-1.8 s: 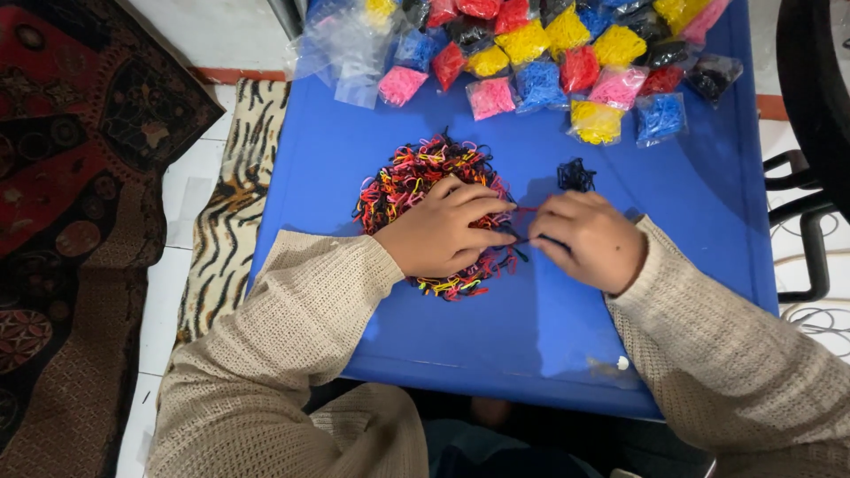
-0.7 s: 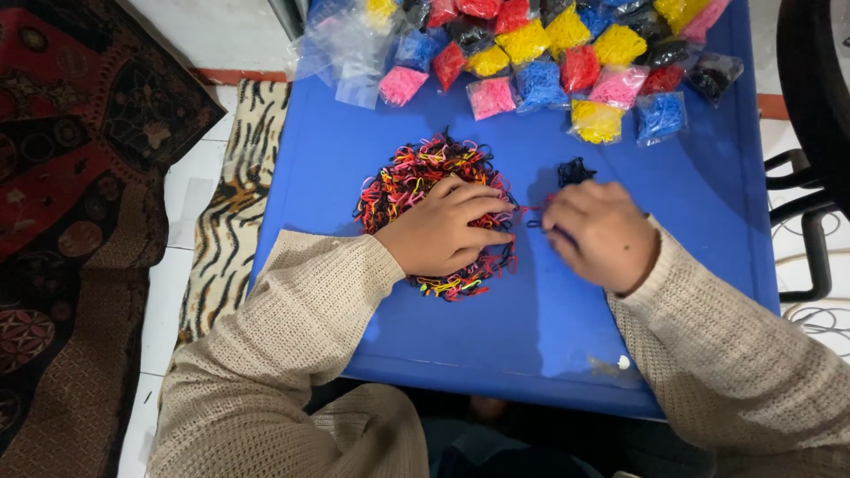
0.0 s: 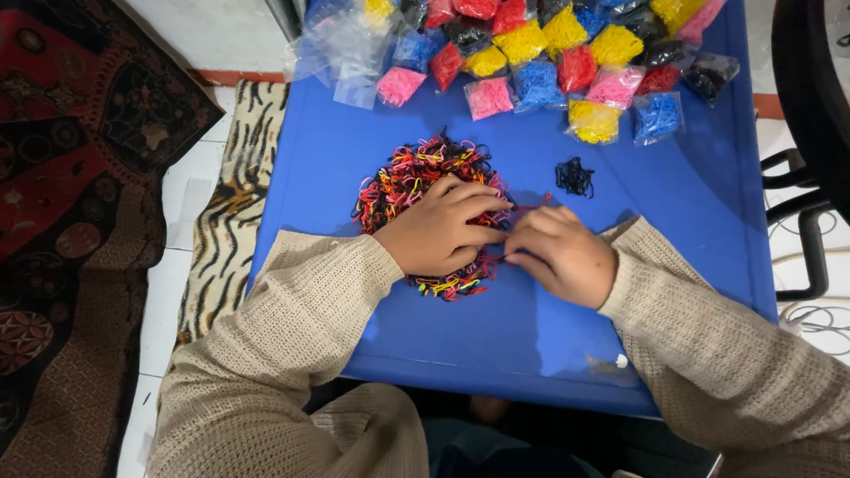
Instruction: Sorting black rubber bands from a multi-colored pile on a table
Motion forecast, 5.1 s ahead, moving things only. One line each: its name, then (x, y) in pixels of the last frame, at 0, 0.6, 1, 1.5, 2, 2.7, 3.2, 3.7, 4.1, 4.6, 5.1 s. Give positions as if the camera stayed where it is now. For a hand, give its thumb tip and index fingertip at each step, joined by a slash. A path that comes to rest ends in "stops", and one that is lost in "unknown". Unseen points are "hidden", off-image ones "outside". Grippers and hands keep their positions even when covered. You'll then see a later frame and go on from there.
black rubber band: hidden (514, 270) (511, 268) (534, 237) (533, 233) (552, 211) (571, 201) (575, 203) hidden hidden hidden
left hand: (481, 237)/(504, 240) (482, 236)/(505, 239) (481, 236)/(505, 239) (481, 239)/(501, 240) (496, 264)/(516, 253) (498, 267)/(515, 240) (493, 260)/(507, 244) (485, 233)/(492, 226) (484, 228)/(473, 224) (477, 231)/(495, 229) (482, 246)/(499, 243)
right hand: (506, 257)/(507, 252) (529, 251)/(520, 243) (504, 269)/(506, 255) (538, 237)/(549, 233) (538, 234)/(546, 228) (581, 219)/(573, 214) (578, 217)/(579, 214) (580, 199)/(580, 188) (545, 213)/(516, 185) (529, 210)/(526, 207) (530, 224)/(511, 221)

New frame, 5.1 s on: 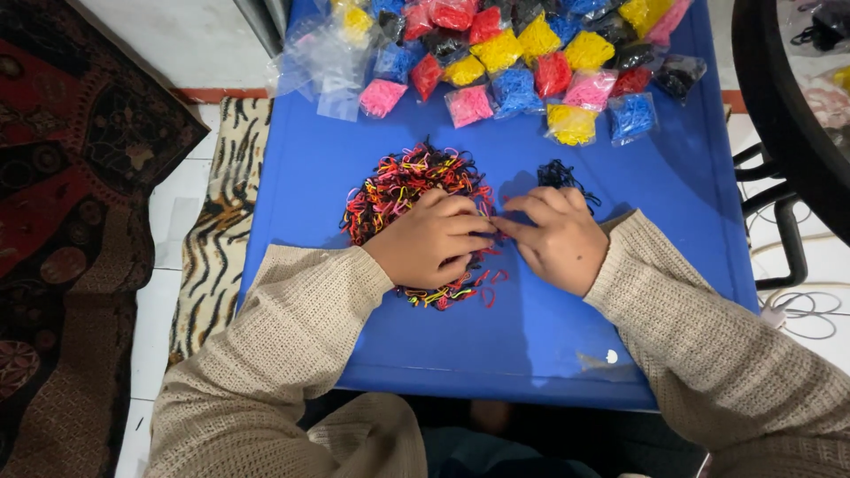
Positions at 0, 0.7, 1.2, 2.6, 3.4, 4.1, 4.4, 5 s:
left hand: (470, 251)/(486, 247) (475, 252)/(489, 244) (476, 260)/(496, 251) (452, 265)/(467, 255) (474, 249)/(472, 244) (471, 258)/(479, 248) (467, 249)/(476, 249) (462, 265)/(473, 256)
right hand: (516, 227)/(497, 225) (522, 246)/(512, 238) (519, 246)/(515, 239) (477, 284)/(477, 266) (487, 276)/(490, 254) (493, 253)/(490, 249) (497, 248)/(491, 244) (512, 255)/(510, 249)

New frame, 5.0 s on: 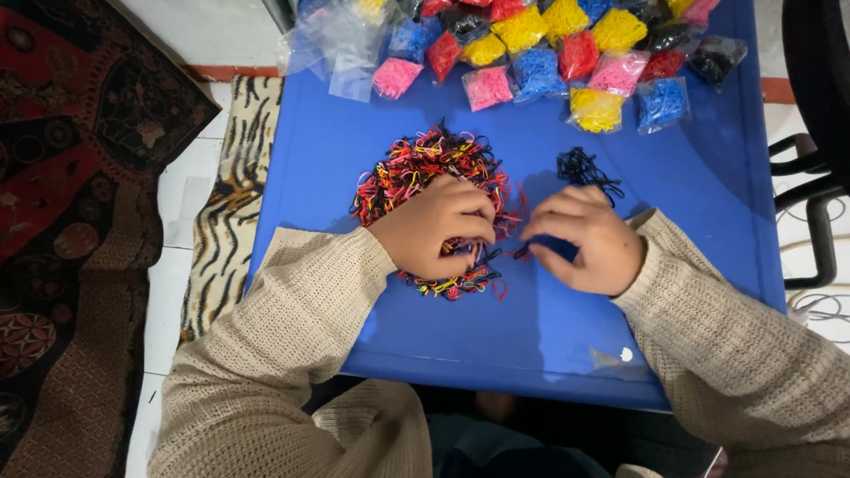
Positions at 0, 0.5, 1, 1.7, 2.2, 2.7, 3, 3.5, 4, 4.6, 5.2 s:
black rubber band: (489, 256) (497, 262) (503, 263) (501, 262) (507, 255) (566, 215) (566, 215) (566, 215) hidden hidden hidden
left hand: (476, 255)/(487, 246) (489, 257)/(487, 249) (486, 254)/(493, 254) (482, 254)/(491, 243) (482, 263)/(481, 250) (472, 245)/(482, 237) (467, 242)/(476, 242) (464, 240)/(476, 247) (464, 239)/(476, 248) (472, 222)/(487, 231) (474, 236)/(471, 211)
right hand: (527, 246)/(525, 240) (521, 239)/(522, 235) (520, 267)/(517, 242) (512, 256)/(512, 247) (507, 253)/(510, 248) (513, 276)/(493, 268) (526, 269)/(508, 261) (582, 203)/(581, 192) (590, 184)/(617, 163) (512, 272)/(499, 253) (509, 227)/(501, 216)

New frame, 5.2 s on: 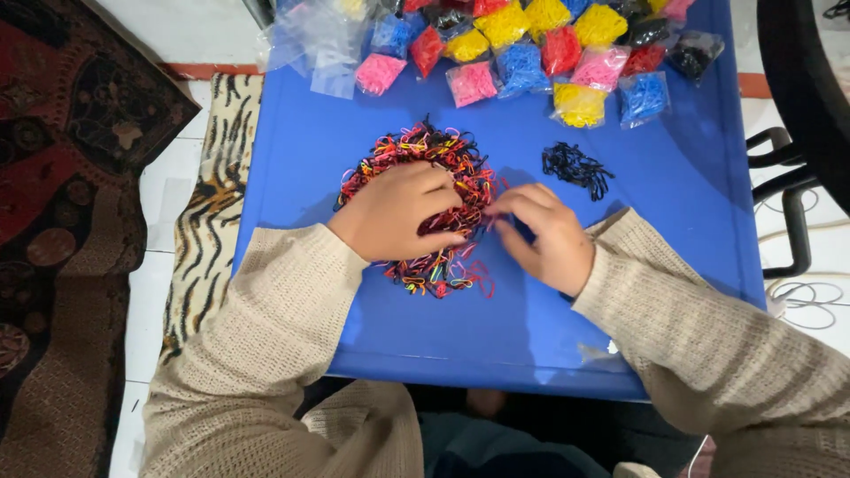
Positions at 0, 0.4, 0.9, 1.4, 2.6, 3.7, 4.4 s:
small bunch of black rubber bands: hidden hidden hidden hidden hidden (479, 191) (501, 187)
left hand: (461, 234)/(458, 209) (454, 200)/(459, 193) (454, 188)/(458, 182) (453, 186)/(466, 185) (463, 192)/(470, 187) (469, 197)/(468, 183) (487, 219)/(485, 184)
right hand: (496, 224)/(488, 213) (467, 202)/(464, 191) (482, 202)/(478, 172) (491, 192)/(479, 172) (476, 208)/(477, 179) (488, 192)/(488, 184) (493, 193)/(483, 189)

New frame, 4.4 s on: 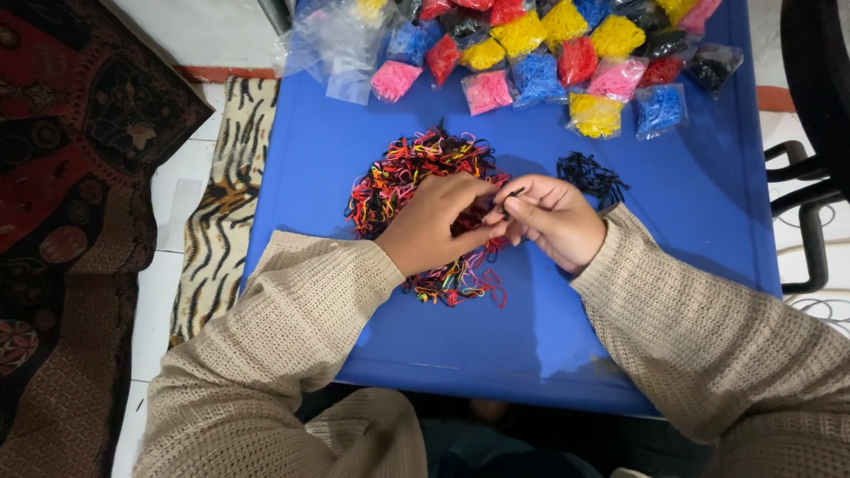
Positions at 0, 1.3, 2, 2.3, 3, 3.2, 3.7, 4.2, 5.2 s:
small bunch of black rubber bands: (514, 197) (529, 200) (540, 197) hidden hidden hidden hidden hidden (534, 204)
left hand: (500, 229)/(498, 193) (492, 220)/(501, 185) (475, 212)/(481, 196) (475, 210)/(479, 201) (468, 204)/(478, 186) (478, 219)/(484, 193) (470, 210)/(477, 195) (471, 212)/(479, 200) (473, 207)/(486, 202)
right hand: (505, 202)/(495, 198) (528, 175)/(521, 178) (544, 162)/(517, 164) (516, 187)/(498, 180) (504, 201)/(507, 196) (505, 195)/(505, 194) (517, 196)/(503, 177) (496, 211)/(495, 200) (523, 185)/(522, 181)

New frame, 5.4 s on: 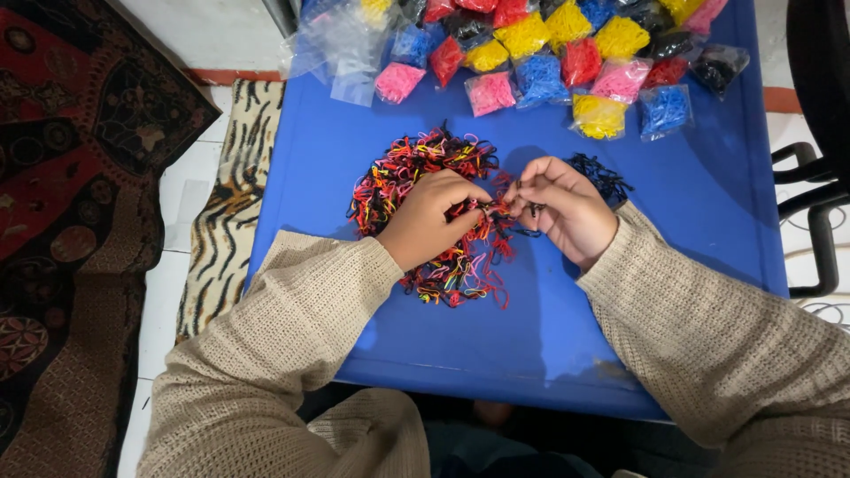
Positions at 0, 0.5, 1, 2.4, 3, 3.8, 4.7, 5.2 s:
small bunch of black rubber bands: (535, 207) (530, 211) (524, 215) (539, 201) (541, 198) hidden (518, 200) (545, 205)
left hand: (478, 207)/(491, 201) (479, 211)/(490, 201) (492, 223)/(497, 217) (487, 219)/(487, 202) (491, 224)/(495, 214) (487, 219)/(487, 215) (481, 216)/(493, 212) (452, 195)/(476, 217)
right hand: (525, 191)/(523, 178) (512, 197)/(507, 186) (488, 222)/(498, 206) (511, 199)/(508, 196) (509, 200)/(508, 194) (504, 210)/(505, 200) (505, 210)/(508, 192) (534, 186)/(529, 179)

